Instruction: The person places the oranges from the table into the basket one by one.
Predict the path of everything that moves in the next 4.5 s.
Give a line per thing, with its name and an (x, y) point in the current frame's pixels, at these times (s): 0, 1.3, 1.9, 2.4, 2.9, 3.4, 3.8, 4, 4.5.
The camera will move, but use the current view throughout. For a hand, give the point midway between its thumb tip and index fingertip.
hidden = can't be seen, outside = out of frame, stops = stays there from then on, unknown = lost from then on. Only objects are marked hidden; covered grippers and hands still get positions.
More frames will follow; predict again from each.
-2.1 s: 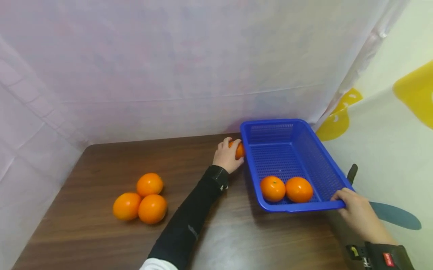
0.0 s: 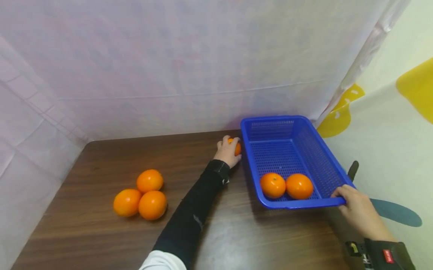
orange: (233, 146) (233, 143) (237, 140) (247, 139) (259, 141) (267, 145) (269, 149) (270, 151) (270, 155)
left hand: (239, 146) (238, 143) (243, 140) (253, 141) (266, 143) (273, 147) (275, 152) (275, 154) (276, 158)

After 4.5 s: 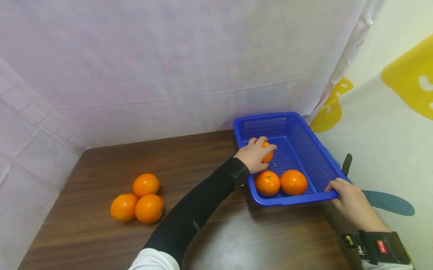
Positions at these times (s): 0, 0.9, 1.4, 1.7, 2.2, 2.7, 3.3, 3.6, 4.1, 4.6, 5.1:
orange: (264, 153) (263, 159) (264, 161) (264, 163) stops
left hand: (270, 156) (271, 162) (272, 162) (272, 164) (273, 163) (271, 157) (265, 154) (261, 157) (253, 162) (239, 166) (222, 170)

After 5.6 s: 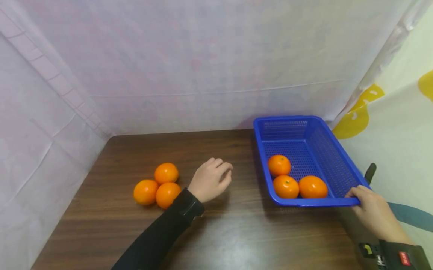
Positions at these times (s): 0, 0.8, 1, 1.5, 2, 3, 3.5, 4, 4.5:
left hand: (228, 171) (201, 178) (193, 181) (183, 185) (181, 189) (185, 196) stops

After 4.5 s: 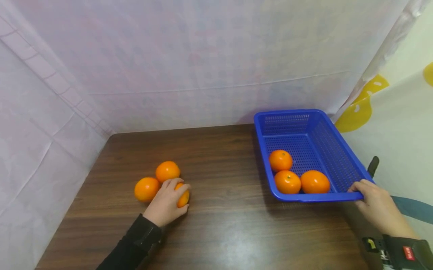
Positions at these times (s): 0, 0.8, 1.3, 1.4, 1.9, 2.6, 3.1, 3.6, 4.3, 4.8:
orange: (177, 195) (188, 189) (195, 187) (197, 187) (209, 182) (218, 177) (229, 173) (238, 169) (250, 162) (256, 160)
left hand: (188, 196) (198, 190) (205, 188) (207, 187) (218, 184) (226, 180) (238, 176) (247, 172) (259, 166) (264, 164)

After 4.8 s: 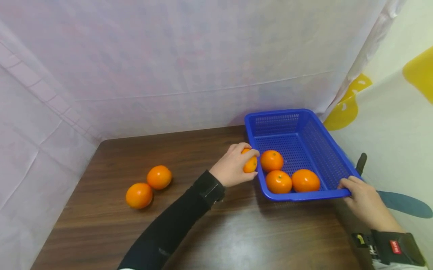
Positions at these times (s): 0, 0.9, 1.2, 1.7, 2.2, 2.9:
orange: (247, 160) (264, 153) (269, 151) (279, 149) (286, 146) (295, 144)
left hand: (255, 164) (271, 158) (276, 156) (287, 154) (294, 151) (304, 150)

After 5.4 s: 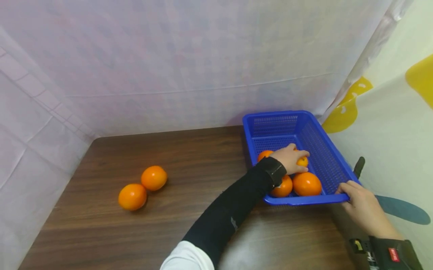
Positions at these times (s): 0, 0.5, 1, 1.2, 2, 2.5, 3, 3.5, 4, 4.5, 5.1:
left hand: (306, 163) (304, 163) (304, 162) (305, 162) (308, 159) (309, 160) (301, 153) (283, 153) (272, 151) (258, 149) (244, 153)

